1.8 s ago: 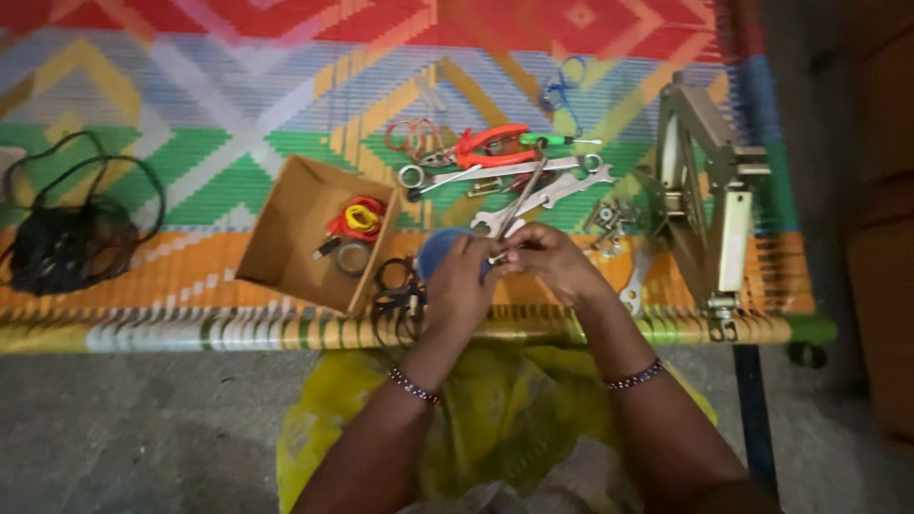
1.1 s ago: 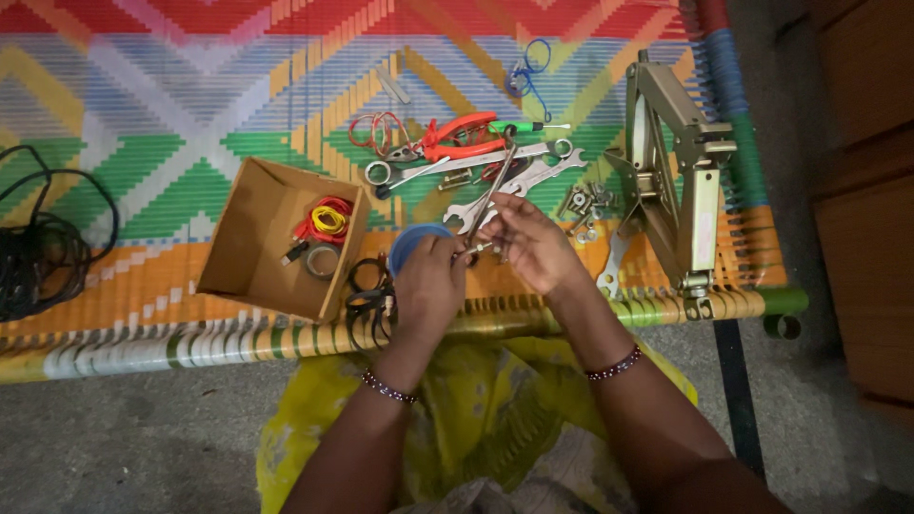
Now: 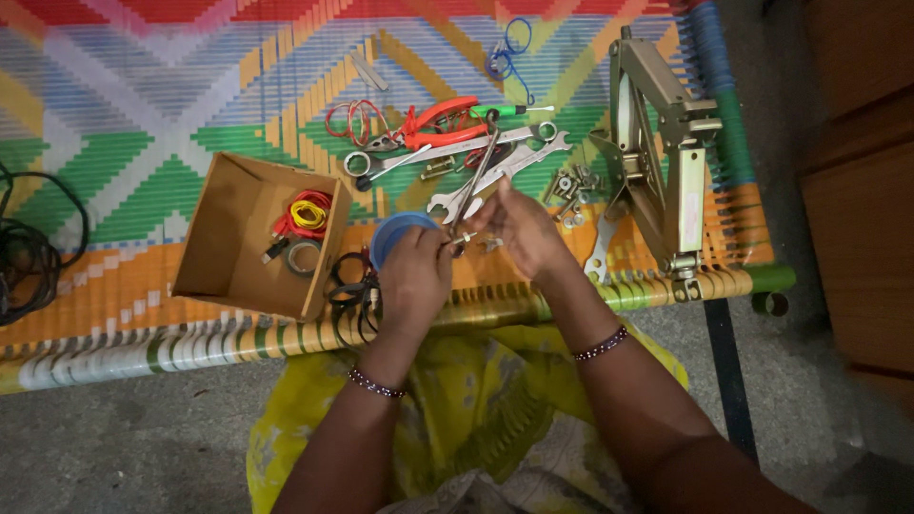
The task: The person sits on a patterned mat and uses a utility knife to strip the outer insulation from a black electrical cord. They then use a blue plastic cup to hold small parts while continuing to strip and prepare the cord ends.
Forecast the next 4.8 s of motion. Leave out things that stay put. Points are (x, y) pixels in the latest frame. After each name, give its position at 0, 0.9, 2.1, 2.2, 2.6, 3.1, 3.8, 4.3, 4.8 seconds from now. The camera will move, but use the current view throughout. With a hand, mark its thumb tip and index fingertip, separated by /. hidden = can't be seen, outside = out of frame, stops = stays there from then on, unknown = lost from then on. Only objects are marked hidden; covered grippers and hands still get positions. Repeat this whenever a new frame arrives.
long steel bolt: (460, 240) (461, 240) (448, 246) (445, 244) (438, 239) (438, 241) (448, 240) (456, 242) (448, 256)
left hand: (449, 246)/(444, 240) (450, 246)/(445, 242) (439, 235)/(426, 243) (435, 236)/(422, 246) (423, 233)/(419, 251) (427, 232)/(415, 251) (446, 247)/(439, 235) (461, 255)/(451, 248) (445, 244)/(462, 251)
right hand: (503, 185)/(480, 212) (497, 190)/(470, 207) (460, 220)/(443, 244) (455, 224)/(445, 243) (451, 240)/(442, 224) (449, 239)/(445, 232) (461, 240)/(458, 236) stops

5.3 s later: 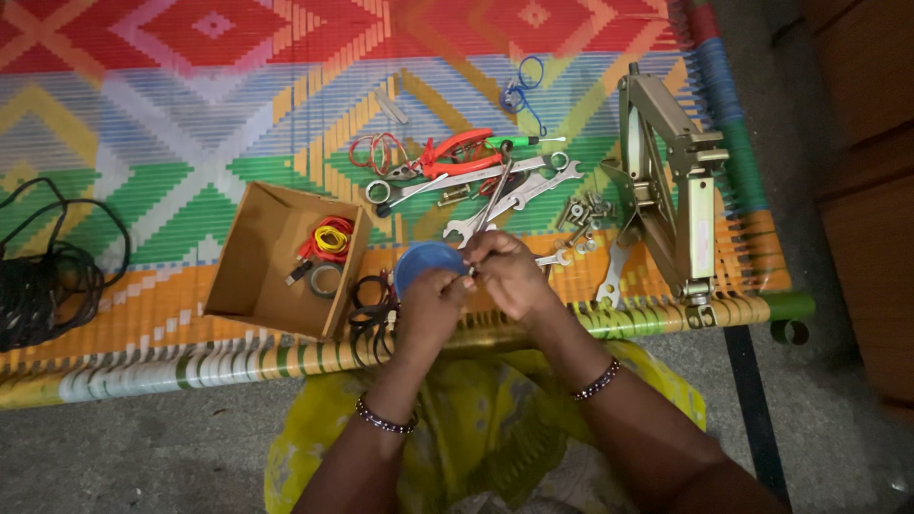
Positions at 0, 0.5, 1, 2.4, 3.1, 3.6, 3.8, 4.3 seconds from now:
short metal bolt: hidden hidden hidden hidden hidden (483, 182) (490, 205) (490, 259)
left hand: (464, 281)/(463, 279) (453, 269)/(452, 254) (437, 259)/(444, 246) (420, 250)/(425, 240) (423, 252)/(426, 240) (421, 252)/(426, 241) (424, 251)/(427, 238) (482, 271)/(478, 254)
right hand: (477, 267)/(481, 256) (472, 240)/(454, 261) (586, 228)/(591, 215) (587, 230)/(602, 224) (493, 228)/(483, 207) (480, 196)/(482, 190) (493, 203)/(492, 198) (509, 250)/(500, 250)

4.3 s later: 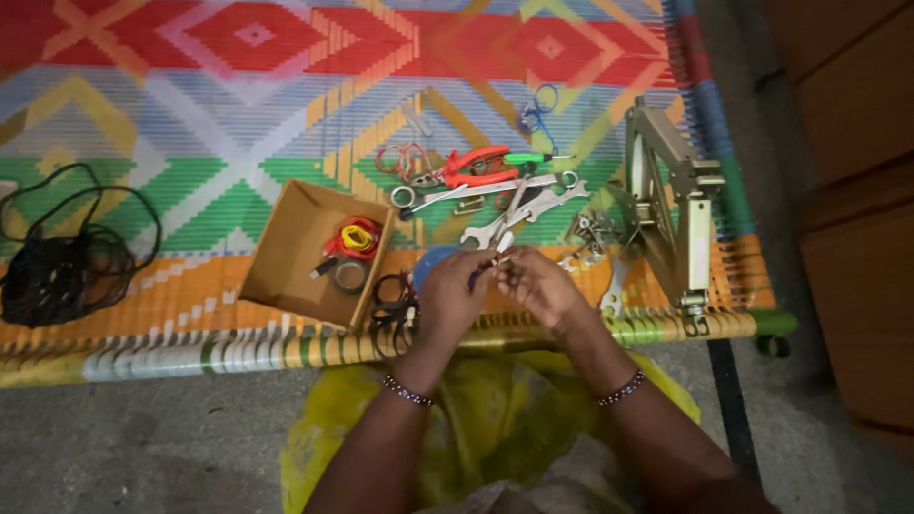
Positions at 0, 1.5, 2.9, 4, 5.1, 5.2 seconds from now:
brass-coloured bolt: (468, 204) (468, 204) (459, 211) (500, 265) hidden hidden
left hand: (493, 271)/(490, 254) (488, 276)/(486, 251) (432, 245)/(432, 229) (497, 276)/(491, 256) (463, 252)/(456, 240) (464, 251)/(450, 241)
right hand: (515, 255)/(506, 254) (516, 239)/(509, 240) (470, 225)/(461, 214) (498, 266)/(496, 271) (493, 290)/(497, 282) (482, 287)/(495, 286)

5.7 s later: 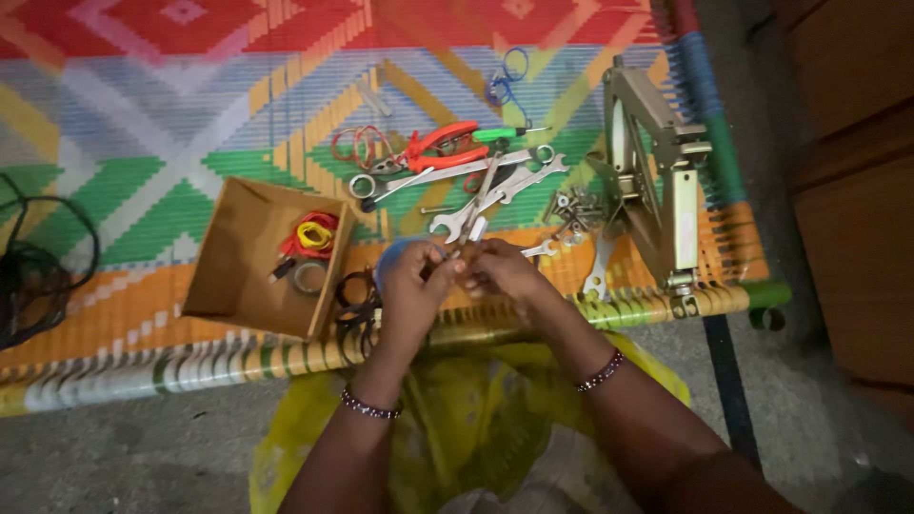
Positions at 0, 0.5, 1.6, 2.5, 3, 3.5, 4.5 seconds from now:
blue plastic cup: (396, 266) (396, 266) (396, 266) (396, 266) (396, 266) (396, 266) (382, 278)
left hand: (460, 259)/(438, 261) (471, 279)/(453, 261) (440, 255)/(436, 235) (398, 238)/(394, 224) (385, 231)/(381, 217) (324, 225)/(321, 217) (333, 234)/(330, 221)
right hand: (466, 263)/(468, 269) (460, 263)/(454, 265) (537, 208)/(539, 205) (472, 225)/(466, 209) (459, 207)/(459, 192) (572, 202)/(574, 197) (439, 250)/(447, 227)

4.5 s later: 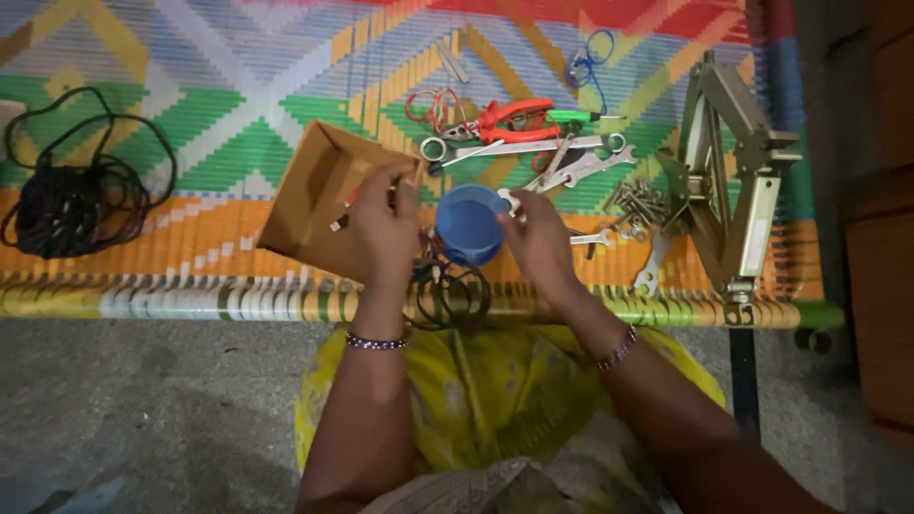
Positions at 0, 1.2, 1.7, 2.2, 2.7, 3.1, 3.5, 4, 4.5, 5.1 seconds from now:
blue plastic cup: (470, 224) (564, 359) stops
black cable with red, yellow and white plugs: (447, 290) (479, 303) (502, 320) (606, 465) (612, 454) (551, 405) (567, 415) (562, 407) (564, 434) (560, 401)
left hand: (407, 182)/(406, 169) (475, 324)/(490, 300) (492, 312)/(499, 302) (547, 385)/(560, 354) (525, 406)/(546, 361) (524, 362)/(533, 355) (534, 362)/(541, 377) (535, 358)/(540, 352) (534, 365)/(547, 360) (526, 355)/(548, 340)
right hand: (501, 217)/(511, 196) (553, 338)/(547, 311) (583, 355)/(575, 337) (565, 363)/(557, 343) (602, 350)/(585, 335) (580, 359)/(564, 333) (572, 389)/(579, 341) (575, 354)/(571, 340) (573, 408)/(561, 403) (606, 340)/(623, 355)

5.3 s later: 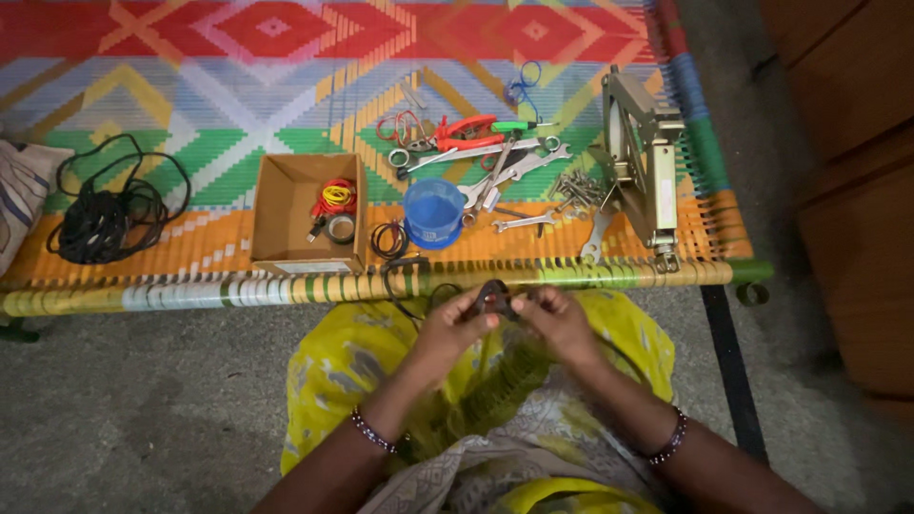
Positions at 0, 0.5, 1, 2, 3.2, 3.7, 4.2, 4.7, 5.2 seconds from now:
black cable with red, yellow and white plugs: (488, 300) (475, 297) (482, 294) (487, 291) (480, 297) (487, 299) (498, 316) (493, 321) (499, 316)
left hand: (492, 320)/(492, 290) (462, 306)/(455, 265) (458, 297)/(456, 291) (463, 299)/(456, 298) (471, 304)/(478, 285) (481, 322)/(489, 281) (503, 342)/(506, 340) (487, 319)/(493, 310) (488, 320)/(502, 317)
right hand: (518, 303)/(530, 312) (532, 293)/(528, 300) (540, 295)/(526, 291) (526, 296)/(530, 295) (495, 335)/(500, 322) (499, 332)/(498, 316) (507, 317)/(508, 317) (503, 329)/(499, 315) (521, 312)/(526, 292)

